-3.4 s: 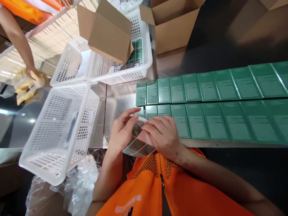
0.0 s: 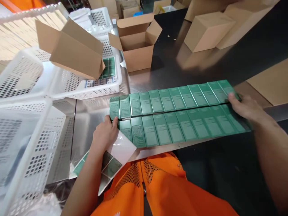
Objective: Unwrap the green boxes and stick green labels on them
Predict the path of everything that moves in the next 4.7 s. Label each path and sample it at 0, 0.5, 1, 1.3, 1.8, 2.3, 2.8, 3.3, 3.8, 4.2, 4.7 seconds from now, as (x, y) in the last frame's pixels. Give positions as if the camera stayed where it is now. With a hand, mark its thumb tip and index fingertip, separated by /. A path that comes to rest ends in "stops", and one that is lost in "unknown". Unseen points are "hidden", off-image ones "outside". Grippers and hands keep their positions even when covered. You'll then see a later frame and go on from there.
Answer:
sheet of green labels: (110, 159) (112, 159) (84, 164) (86, 164) (86, 156) (81, 160) (91, 161) (73, 181) (93, 208) (96, 206) (99, 203)
double row of green boxes: (169, 112) (165, 112) (142, 118) stops
green label: hidden hidden hidden hidden hidden (74, 169) (90, 161) (87, 174) (98, 150) (103, 146) (105, 145)
left hand: (116, 117)/(110, 119) (113, 117)/(110, 119) (83, 124)/(81, 126) (70, 129)/(62, 129) (27, 134)/(50, 124) (53, 174)/(51, 141) (69, 156)/(72, 156) (53, 164)/(55, 165) (105, 155)/(105, 162) (108, 152)/(107, 162) (109, 150)/(105, 161)

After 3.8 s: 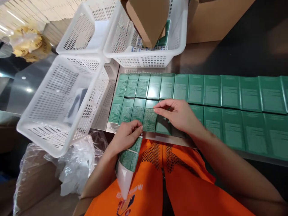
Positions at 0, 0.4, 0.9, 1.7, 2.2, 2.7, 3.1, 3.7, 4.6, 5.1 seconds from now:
sheet of green labels: (128, 163) (130, 163) (133, 162) (132, 152) (132, 136) (139, 128) (136, 131) stops
green label: (150, 119) (149, 118) (149, 118) (150, 113) (150, 113) hidden hidden hidden hidden hidden
left hand: (142, 127)/(141, 133) (145, 125)/(141, 133) (144, 124)/(140, 132) (143, 117)/(135, 129) (102, 102)/(115, 118) (126, 109)/(128, 110) (125, 107)/(127, 113) (123, 106)/(125, 111) (123, 107)/(123, 111) (124, 109)/(124, 111)
right hand: (153, 109)/(154, 110) (153, 109)/(152, 109) (154, 109)/(153, 110) (152, 108)/(154, 100) unknown

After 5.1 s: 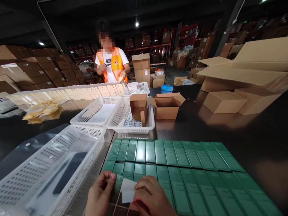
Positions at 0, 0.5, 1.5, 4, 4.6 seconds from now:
sheet of green labels: (122, 201) (122, 200) (116, 206) (124, 204) (122, 199)
green label: (128, 191) (129, 190) (122, 209) (131, 202) outside
left hand: (115, 174)/(113, 177) (116, 174)/(113, 177) (116, 170)/(113, 177) (64, 172)/(66, 159) (119, 169)/(118, 163)
right hand: (136, 197)/(135, 201) (137, 197)/(136, 200) outside (146, 193)/(143, 201) outside

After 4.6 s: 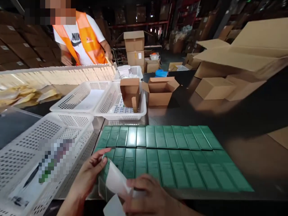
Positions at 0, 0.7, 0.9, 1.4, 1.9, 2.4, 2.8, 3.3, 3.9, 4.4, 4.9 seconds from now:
sheet of green labels: (112, 180) (104, 193) (109, 182) (114, 174) (115, 174) (116, 174) (118, 173) (118, 173) (131, 163) (128, 188) (117, 182)
green label: (114, 207) (135, 138) (131, 135) stops
green label: hidden hidden hidden hidden hidden hidden hidden hidden (124, 150) (125, 170) outside
left hand: (109, 153)/(109, 147) (127, 142)/(126, 146) (127, 140)/(124, 145) (128, 139)/(126, 146) (129, 139)/(126, 145) (130, 138)/(126, 146) (136, 142)/(127, 146) (115, 130)/(112, 143) (125, 148)/(119, 149) (123, 170)/(121, 170) (104, 164)/(102, 166)
right hand: outside (139, 130)/(140, 129) (134, 128)/(134, 128) (134, 127)/(135, 128) (135, 128)/(135, 129) (133, 129)/(137, 123) (134, 130)/(137, 124) (131, 129)/(133, 128) (143, 151)/(140, 146) (132, 164)/(132, 165) outside

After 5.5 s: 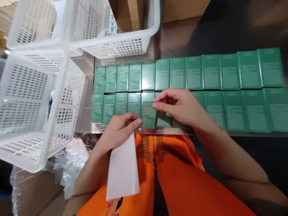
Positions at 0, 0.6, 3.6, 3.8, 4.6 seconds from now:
sheet of green labels: (123, 167) (132, 166) (115, 154) (118, 159) (132, 126)
green label: hidden hidden (127, 170) (132, 172) (141, 135)
left hand: (141, 120)/(139, 126) (143, 119)/(139, 128) (69, 137)/(95, 122) (45, 126)/(91, 122) (115, 102)/(118, 105)

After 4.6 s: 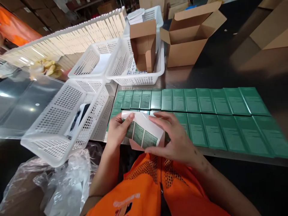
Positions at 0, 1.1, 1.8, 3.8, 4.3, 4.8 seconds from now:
sheet of green labels: (143, 132) (147, 139) (148, 139) hidden hidden (132, 143)
green label: (149, 140) (160, 135) (161, 136) hidden hidden hidden
left hand: (133, 114)/(133, 117) (130, 125)/(127, 128) (134, 130)/(126, 123) unknown
right hand: (147, 146)/(150, 117) (160, 128)/(160, 123) (162, 128)/(164, 124) (163, 123)/(167, 111) (167, 137)/(161, 126) (145, 138)/(142, 124)

